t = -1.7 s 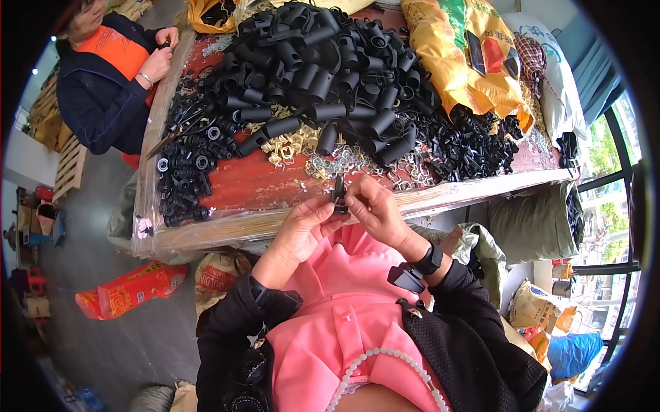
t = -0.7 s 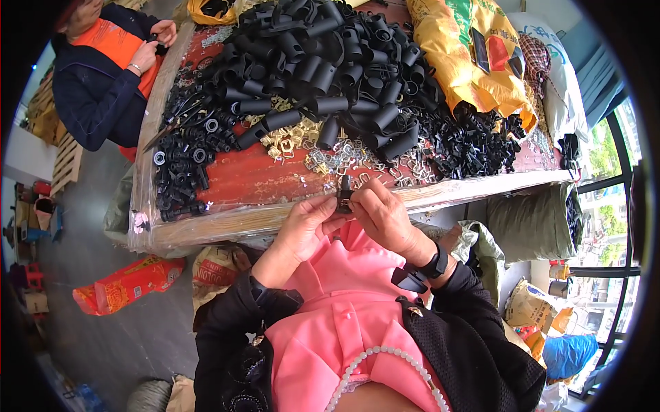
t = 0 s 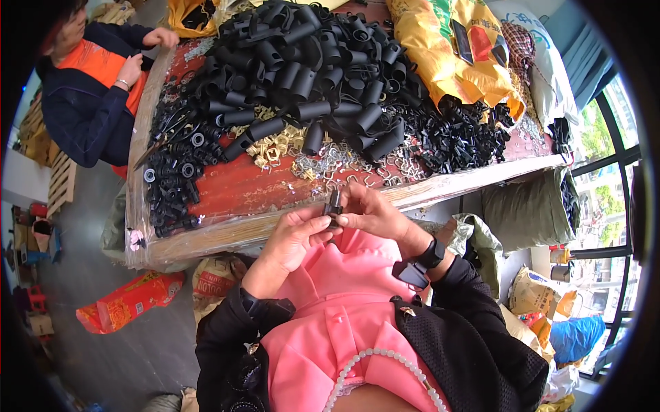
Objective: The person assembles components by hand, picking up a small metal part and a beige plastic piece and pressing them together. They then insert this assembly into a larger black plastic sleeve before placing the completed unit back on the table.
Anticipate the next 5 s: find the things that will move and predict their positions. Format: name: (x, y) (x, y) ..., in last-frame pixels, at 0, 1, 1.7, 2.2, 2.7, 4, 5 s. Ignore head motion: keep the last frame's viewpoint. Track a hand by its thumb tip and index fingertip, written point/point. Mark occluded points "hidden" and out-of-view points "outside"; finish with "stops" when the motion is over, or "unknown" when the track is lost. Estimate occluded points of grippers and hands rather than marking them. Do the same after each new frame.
black plastic stem insert: (333, 207) (283, 199) (287, 194) (289, 201) (297, 204) (300, 196) (323, 197)
beige plastic piece: hidden hidden (314, 191) (309, 203) (320, 195) (302, 203) (325, 202)
small metal spring clip: (334, 215) (286, 206) (293, 201) (293, 210) (302, 213) hidden hidden
left hand: (323, 218)/(331, 208) (276, 212)/(282, 202) (282, 207)/(287, 194) (283, 214)/(290, 201) (295, 219)/(297, 206) (293, 204)/(300, 197) (316, 207)/(321, 196)
right hand: (343, 216)/(348, 208) (304, 143)/(306, 138) (313, 191)/(309, 188) (312, 203)/(309, 203) (325, 193)/(325, 194) (415, 146)/(414, 142) (342, 201)/(334, 185)

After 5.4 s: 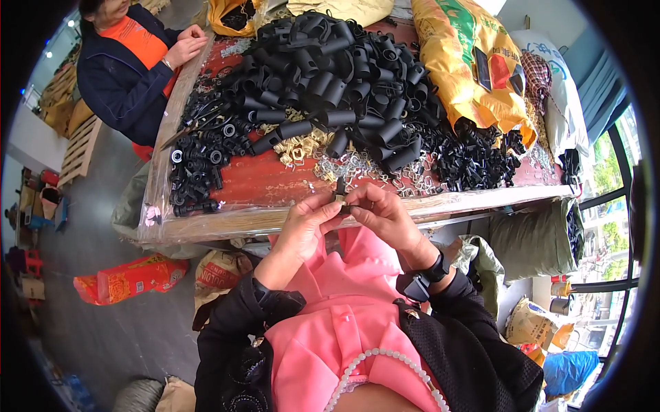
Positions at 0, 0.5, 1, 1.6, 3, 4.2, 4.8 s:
black plastic stem insert: (340, 195) (346, 205) (335, 197) (329, 193) (322, 219) (329, 210) (330, 208)
beige plastic piece: (340, 203) (337, 204) (334, 205) (324, 200) hidden hidden hidden
small black plastic lever: (346, 207) (349, 203) (336, 194) (333, 191) (340, 222) (344, 217) (349, 216)
black plastic sleeve: (402, 157) (402, 157) (391, 162) (369, 181) (347, 223) (350, 219) (354, 216)
left hand: (334, 203)/(338, 197) (336, 207)/(345, 204) (327, 204)/(337, 199) (318, 199)/(323, 189) (335, 221)/(338, 213) (337, 226)/(332, 188) (341, 224)/(329, 185)
right hand: (354, 211)/(348, 201) (348, 213)/(352, 194) (402, 174)/(398, 157) (371, 194)/(370, 162) (348, 239)/(338, 209) (363, 248)/(327, 192) (370, 235)/(329, 185)

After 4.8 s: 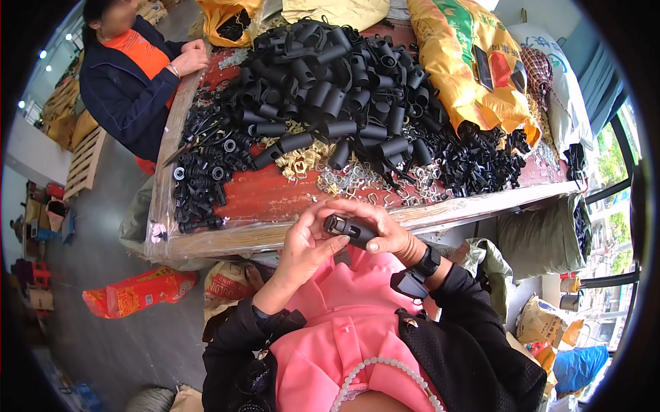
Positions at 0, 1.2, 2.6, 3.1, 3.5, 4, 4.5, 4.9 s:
black plastic stem insert: (333, 224) (336, 220) (342, 222) (328, 243) hidden hidden hidden hidden
small black plastic lever: (352, 231) (351, 226) (355, 233) (343, 251) (344, 255) (349, 262) hidden hidden
black plastic sleeve: (357, 233) (359, 233) (360, 234) (349, 251) (351, 256) (356, 263) hidden hidden
left hand: (344, 239)/(331, 200) (342, 236)/(331, 208) (330, 222)/(325, 198) (313, 189)/(335, 179) (342, 202)/(365, 190) (343, 215)/(362, 197) (224, 200)/(211, 184) (219, 200)/(214, 190)
right hand: (373, 251)/(331, 200) (386, 229)/(334, 203) (380, 261)/(342, 202) (364, 280)/(329, 227) (364, 278)/(335, 240) (364, 283)/(341, 246) (483, 271)/(487, 267) (439, 218)/(441, 214)

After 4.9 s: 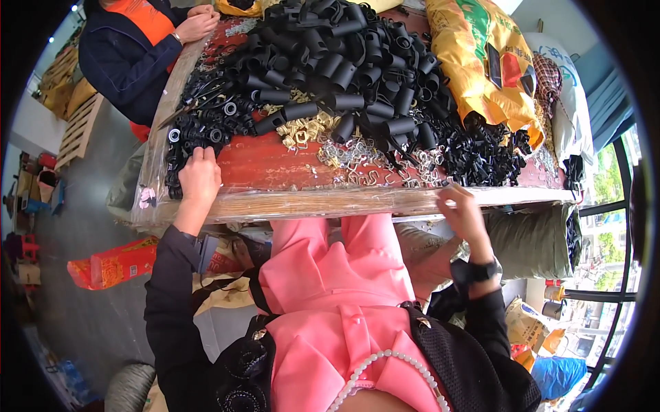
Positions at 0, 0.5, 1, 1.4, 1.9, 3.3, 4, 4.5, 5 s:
black plastic stem insert: hidden (245, 160) (279, 167) (301, 172) (315, 174) (323, 180) (311, 172) (310, 167) (315, 168)
small metal spring clip: hidden hidden (357, 161) (352, 168) (349, 172) (342, 177) (338, 178) (343, 174) (344, 176)
left hand: (214, 164)/(209, 154) (231, 163)/(238, 155) (264, 155)/(279, 152) (289, 154)/(311, 157) (335, 178)/(333, 172) (337, 175)/(334, 176) (330, 169)/(329, 172) (320, 167)/(318, 166) (317, 169)/(322, 159)
right hand: (441, 204)/(444, 200) (351, 165)/(353, 161) (360, 160)/(360, 163) (360, 162)/(360, 164) (357, 168)/(355, 175) (346, 172)/(344, 184) (342, 182)/(347, 181) (348, 177)/(347, 180) (351, 181)/(350, 176)

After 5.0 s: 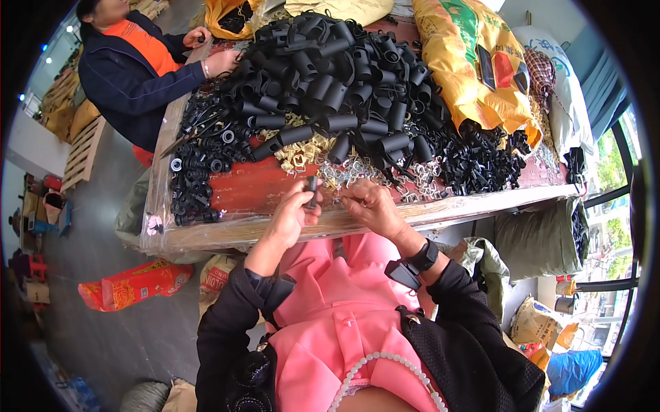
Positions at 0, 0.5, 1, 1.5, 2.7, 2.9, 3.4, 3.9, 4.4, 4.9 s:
black plastic stem insert: (311, 192) (337, 207) (342, 217) (345, 212) (344, 200) (342, 200) (343, 200) (338, 195) (325, 190) (333, 188)
small metal spring clip: (339, 197) hidden hidden hidden (361, 185) (351, 195) (346, 195) (342, 195) stops
left hand: (313, 193)/(317, 182) (325, 202)/(336, 196) (336, 216)/(347, 208) (331, 212)/(344, 209) (334, 205)/(342, 201) (330, 205)/(342, 200) (330, 206)/(342, 200) (327, 202)/(335, 196) (317, 197)/(325, 194) (325, 197)/(332, 191)
right hand: (347, 202)/(345, 196) (346, 215)/(344, 208) (349, 224)/(351, 220) (361, 210)/(361, 204) (375, 178)/(370, 180) (359, 187)/(352, 185) (350, 191)/(342, 180) (347, 192)/(337, 185) (353, 191)/(343, 185) (351, 186)/(343, 172)

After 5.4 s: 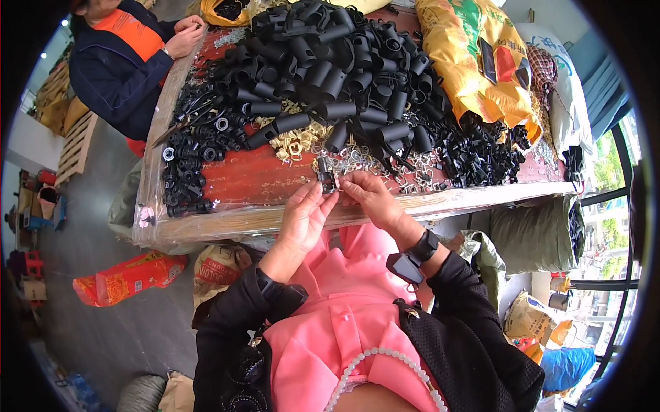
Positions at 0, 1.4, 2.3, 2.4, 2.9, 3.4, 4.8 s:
black plastic stem insert: (326, 177) (334, 190) (343, 198) (344, 199) (341, 200) (323, 191) (314, 187)
small metal spring clip: (338, 183) (348, 189) (347, 205) (347, 207) (342, 209) (325, 200) (319, 196)
left hand: (313, 186)/(324, 181) (320, 196)/(334, 189) (330, 204)/(340, 197) (332, 204)/(341, 198) (333, 205)/(340, 200) (313, 199)/(321, 192) (308, 199)/(313, 190)
right hand: (345, 181)/(340, 183) (354, 188)/(352, 193) (354, 205)/(360, 200) (354, 208)/(360, 203) (349, 205)/(355, 206) (416, 168)/(417, 163) (342, 166)/(342, 165)

